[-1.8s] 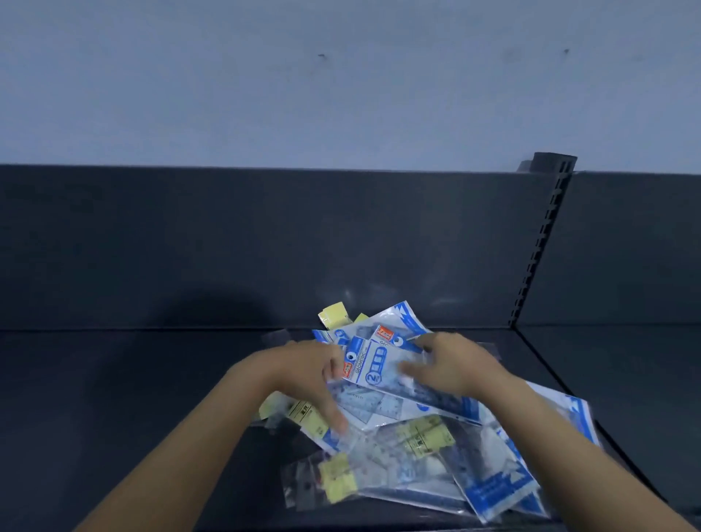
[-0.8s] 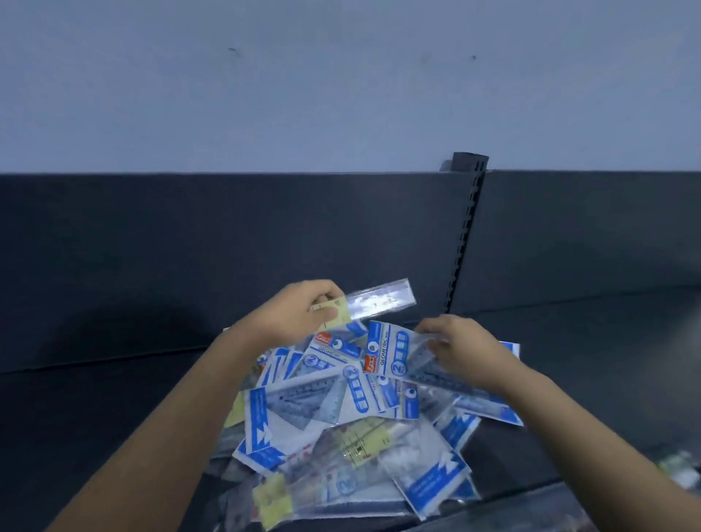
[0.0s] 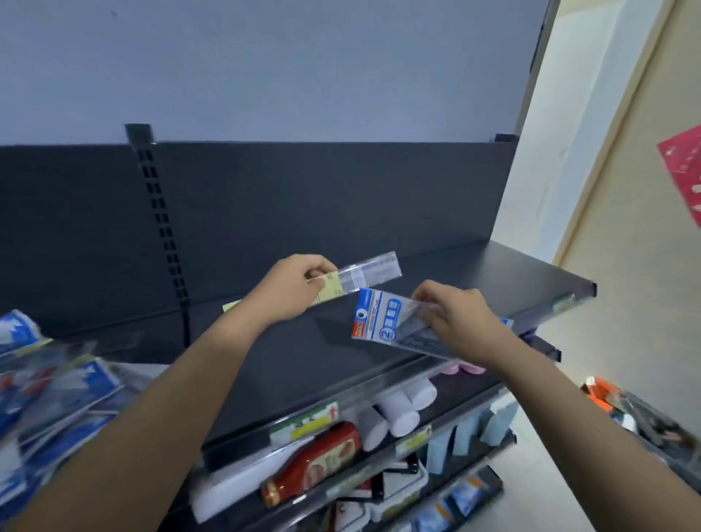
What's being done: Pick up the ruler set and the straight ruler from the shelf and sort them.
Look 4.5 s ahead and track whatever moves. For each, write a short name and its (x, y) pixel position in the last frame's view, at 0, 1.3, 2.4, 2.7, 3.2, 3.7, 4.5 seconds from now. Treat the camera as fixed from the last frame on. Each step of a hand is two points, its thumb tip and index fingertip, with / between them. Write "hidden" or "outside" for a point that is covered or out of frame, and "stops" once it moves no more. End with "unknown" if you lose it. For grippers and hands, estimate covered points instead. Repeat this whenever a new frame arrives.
blue triangle ruler set pack: (427, 327) (480, 266) (495, 244) (494, 239) (513, 236) hidden hidden
straight ruler with yellow label: (323, 287) (379, 272) (372, 270) (372, 270) (372, 270) (372, 270) hidden
left hand: (319, 278)/(338, 276) (406, 259)/(403, 259) (472, 256)/(467, 249) (484, 252)/(466, 244) (437, 250)/(406, 240) (297, 344)/(177, 366) outside
right hand: (426, 306)/(414, 303) (463, 264)/(461, 262) (485, 249)/(475, 246) (483, 251)/(471, 240) (457, 245)/(442, 229) (299, 316)/(272, 283) outside

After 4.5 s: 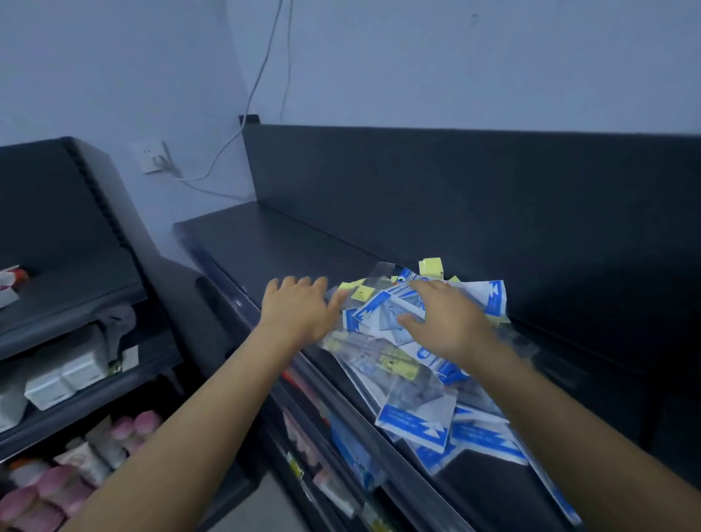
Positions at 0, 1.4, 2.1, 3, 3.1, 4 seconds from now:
blue triangle ruler set pack: hidden (390, 306) (391, 329) (375, 316) (374, 313) (557, 443)
straight ruler with yellow label: hidden hidden (385, 285) (375, 264) (372, 248) (591, 343)
left hand: (341, 289)/(323, 281) (388, 275)/(385, 283) (378, 286)/(364, 289) (360, 244)/(356, 250) (353, 222)/(352, 232) (537, 304)/(542, 310)
right hand: (400, 310)/(408, 275) (407, 301)/(407, 294) (399, 321)/(397, 315) (388, 312)/(380, 306) (386, 307)/(384, 300) (586, 455)/(584, 444)

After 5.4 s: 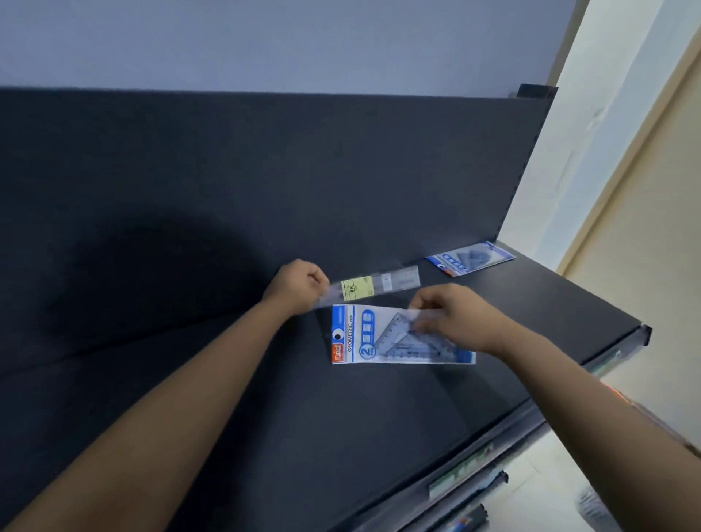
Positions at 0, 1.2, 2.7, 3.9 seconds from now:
blue triangle ruler set pack: (403, 336) (503, 275) (546, 257) (546, 257)
left hand: (323, 288)/(328, 290) (466, 275)/(464, 275) (469, 269)/(396, 270) unknown
right hand: (415, 326)/(413, 322) (483, 260)/(485, 261) (475, 271)/(463, 236) unknown

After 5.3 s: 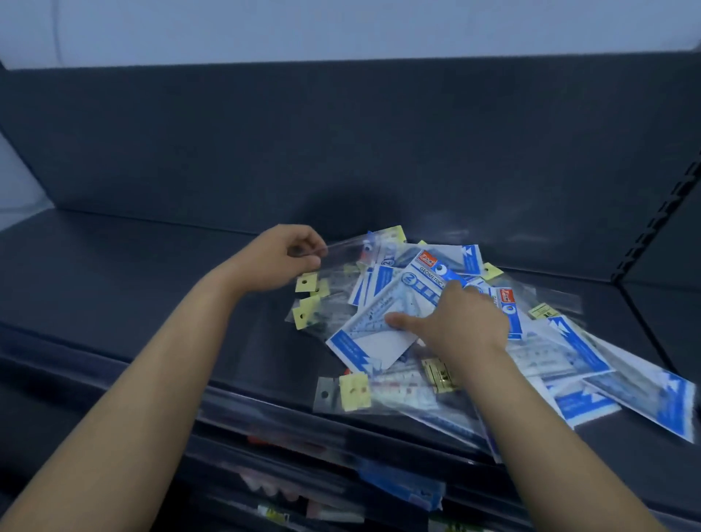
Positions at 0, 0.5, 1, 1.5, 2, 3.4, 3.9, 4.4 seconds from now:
blue triangle ruler set pack: (392, 313) (410, 285) (409, 283) (410, 276) (518, 318) outside outside outside
clear straight ruler in plain sleeve: (329, 248) (361, 243) (387, 253) (381, 248) (441, 247) outside outside outside
left hand: (320, 261)/(325, 256) (344, 247)/(350, 244) (373, 259)/(380, 259) (365, 257)/(369, 253) (420, 261)/(425, 258) outside outside outside
right hand: (388, 307)/(447, 294) (409, 287)/(452, 304) (398, 286)/(436, 313) (406, 292)/(415, 301) (546, 321)/(551, 296) outside outside outside

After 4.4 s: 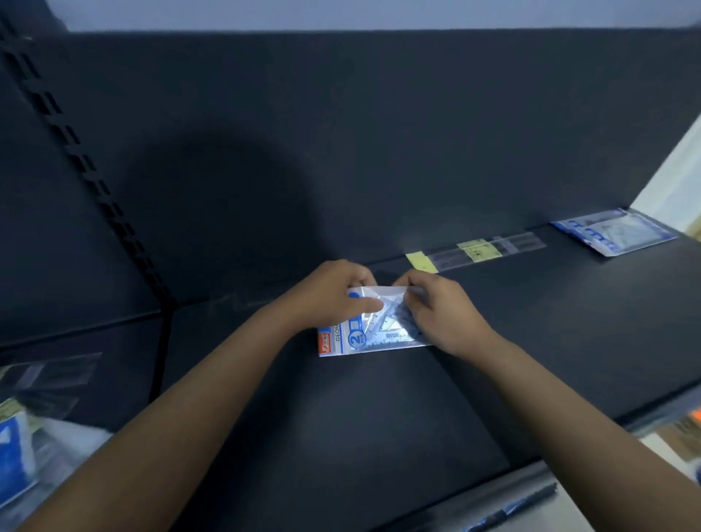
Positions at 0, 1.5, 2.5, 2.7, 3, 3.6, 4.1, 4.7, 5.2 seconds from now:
blue triangle ruler set pack: (380, 320) (617, 249) (656, 236) (642, 242) stops
left hand: (381, 305)/(374, 300) (637, 240)/(620, 230) (690, 261)/(618, 256) outside/(655, 317) outside unknown
right hand: (412, 295)/(396, 299) (669, 228)/(658, 210) (673, 237)/(643, 223) outside/(665, 259) outside outside outside outside outside

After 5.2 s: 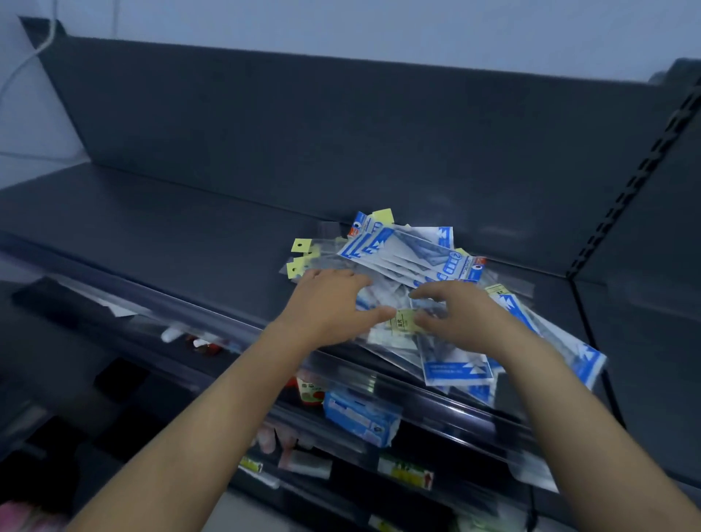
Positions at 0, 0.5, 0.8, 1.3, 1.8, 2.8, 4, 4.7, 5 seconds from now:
clear straight ruler in plain sleeve: hidden (357, 319) (358, 316) (310, 265) (392, 237) outside (615, 301) stops
straight ruler with yellow label: (403, 320) (401, 324) (404, 327) (398, 322) (529, 316) outside outside outside outside
left hand: (395, 307)/(374, 279) (396, 354)/(384, 329) (374, 339)/(365, 323) (326, 252)/(339, 253) (398, 232)/(415, 230) outside outside outside outside
right hand: (414, 314)/(408, 292) (406, 329)/(409, 317) (415, 304)/(411, 316) (407, 330)/(409, 308) (557, 319)/(536, 310) outside outside outside outside

